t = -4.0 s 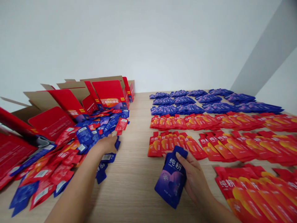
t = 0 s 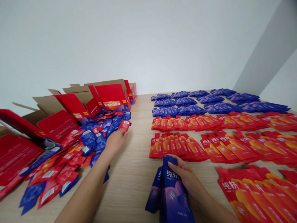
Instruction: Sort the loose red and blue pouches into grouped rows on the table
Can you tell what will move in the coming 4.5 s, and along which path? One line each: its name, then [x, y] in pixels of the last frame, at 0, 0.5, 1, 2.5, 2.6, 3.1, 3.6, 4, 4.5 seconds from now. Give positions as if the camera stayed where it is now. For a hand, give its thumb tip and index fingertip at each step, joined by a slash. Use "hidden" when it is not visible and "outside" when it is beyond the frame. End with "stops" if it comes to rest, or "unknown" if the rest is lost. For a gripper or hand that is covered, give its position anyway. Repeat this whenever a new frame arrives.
stack of blue pouches: [172, 191] [172, 191] [170, 194] [176, 184] [175, 185] [174, 196] [174, 193] [174, 195] [171, 192]
blue pouch: hidden [109, 139] [117, 131] hidden hidden hidden hidden hidden hidden
blue pouch: hidden hidden hidden [104, 144] [104, 144] [105, 138] [106, 134] [128, 143] [154, 165]
left hand: [126, 133]/[125, 137] [112, 144]/[114, 140] [120, 127]/[116, 130] [177, 185]/[178, 178] [175, 190]/[175, 187] [119, 135]/[112, 135] [107, 139]/[107, 131] [123, 139]/[122, 137] [163, 155]/[160, 162]
right hand: [167, 162]/[167, 161] [166, 162]/[167, 160] [165, 164]/[166, 163] [174, 155]/[175, 155] [174, 156]/[176, 156] [168, 164]/[171, 167] [168, 161]/[170, 162] [167, 161]/[167, 156] [168, 163]/[167, 160]

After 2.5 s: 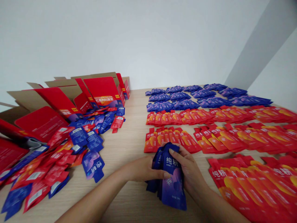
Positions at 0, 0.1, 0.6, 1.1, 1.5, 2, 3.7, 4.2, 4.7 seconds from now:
stack of blue pouches: [169, 177] [169, 177] [167, 188] [168, 186] [167, 187] [165, 185] [167, 186] [168, 183] [168, 199]
blue pouch: [93, 165] [93, 165] [93, 165] [93, 165] [93, 165] [93, 165] hidden [159, 180] hidden
blue pouch: [95, 142] [95, 142] [97, 135] [98, 131] [122, 139] [148, 160] hidden hidden hidden
left hand: [171, 178]/[172, 170] [169, 183]/[168, 179] [112, 132]/[104, 132] [99, 136]/[99, 128] [116, 135]/[115, 134] [158, 149]/[154, 156] unknown
right hand: [168, 149]/[169, 149] [168, 150]/[170, 150] [162, 159]/[165, 161] [162, 155]/[164, 156] [161, 156]/[161, 150] [162, 157]/[161, 155] [165, 153]/[167, 155] [166, 153]/[168, 154] [164, 162]/[165, 162]

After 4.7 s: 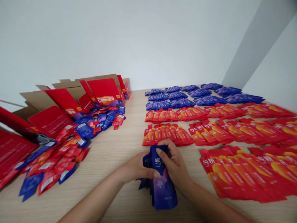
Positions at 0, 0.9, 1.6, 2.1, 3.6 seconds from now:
stack of blue pouches: [161, 177] [160, 175] [157, 166] [157, 168] [167, 168]
left hand: [163, 175]/[165, 153] [161, 163]/[161, 152] [153, 159]/[152, 146] [150, 158]/[151, 147] [171, 193]/[164, 152]
right hand: [158, 149]/[159, 149] [163, 151]/[165, 140] [157, 175]/[158, 159] [157, 183]/[159, 152] [161, 190]/[173, 149]

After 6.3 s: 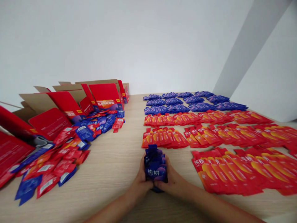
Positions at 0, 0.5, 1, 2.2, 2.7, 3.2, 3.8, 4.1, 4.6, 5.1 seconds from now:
stack of blue pouches: [155, 168] [141, 150] [135, 121] hidden hidden [134, 100] stops
left hand: [155, 184]/[149, 152] [136, 163]/[142, 143] [133, 124]/[135, 118] unknown
right hand: [156, 183]/[156, 154] [139, 157]/[143, 139] [131, 121]/[133, 120] unknown

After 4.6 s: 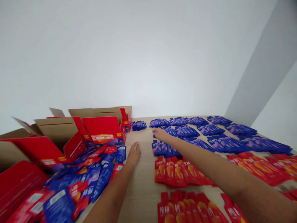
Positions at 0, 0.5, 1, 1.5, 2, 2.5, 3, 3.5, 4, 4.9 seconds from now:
blue pouch: hidden hidden hidden [113, 169] [129, 212] outside outside outside outside outside
blue pouch: hidden hidden hidden [101, 180] outside hidden hidden hidden hidden hidden
red pouch: [117, 171] [117, 171] [117, 171] [121, 176] [122, 185] [122, 199] stops
left hand: [139, 150]/[140, 145] [120, 199]/[121, 178] [105, 182]/[108, 170] [101, 170]/[99, 169] [112, 205]/[116, 195] outside outside outside outside outside
right hand: [150, 133]/[151, 130] outside outside outside outside outside outside outside outside outside

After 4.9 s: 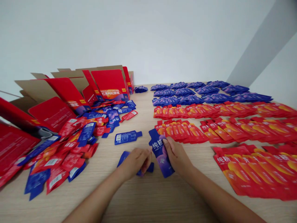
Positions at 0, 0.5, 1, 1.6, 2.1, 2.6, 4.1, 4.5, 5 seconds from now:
blue pouch: [162, 154] [168, 163] [172, 173] [172, 173] [172, 173] [172, 173] hidden hidden hidden
blue pouch: [130, 162] [136, 161] [145, 153] [160, 144] [166, 163] [167, 168] hidden hidden hidden
blue pouch: [127, 137] [127, 137] [127, 137] [127, 137] [132, 133] [153, 146] [156, 172] [159, 169] [159, 167]
blue pouch: hidden hidden hidden hidden hidden [114, 116] [113, 115] [113, 119] [167, 154]
left hand: [151, 146]/[146, 169] [142, 167]/[142, 158] [146, 138]/[142, 137] [161, 165]/[158, 168] [124, 139]/[128, 132] [153, 144]/[152, 147] [118, 122]/[111, 114] [110, 120]/[111, 118] [141, 153]/[153, 148]
right hand: [164, 139]/[164, 148] [164, 146]/[166, 153] [144, 165]/[146, 168] [162, 140]/[162, 144] [167, 156]/[171, 157] [154, 149]/[155, 157] [162, 170]/[150, 161] [159, 160]/[155, 161] [166, 133]/[155, 148]

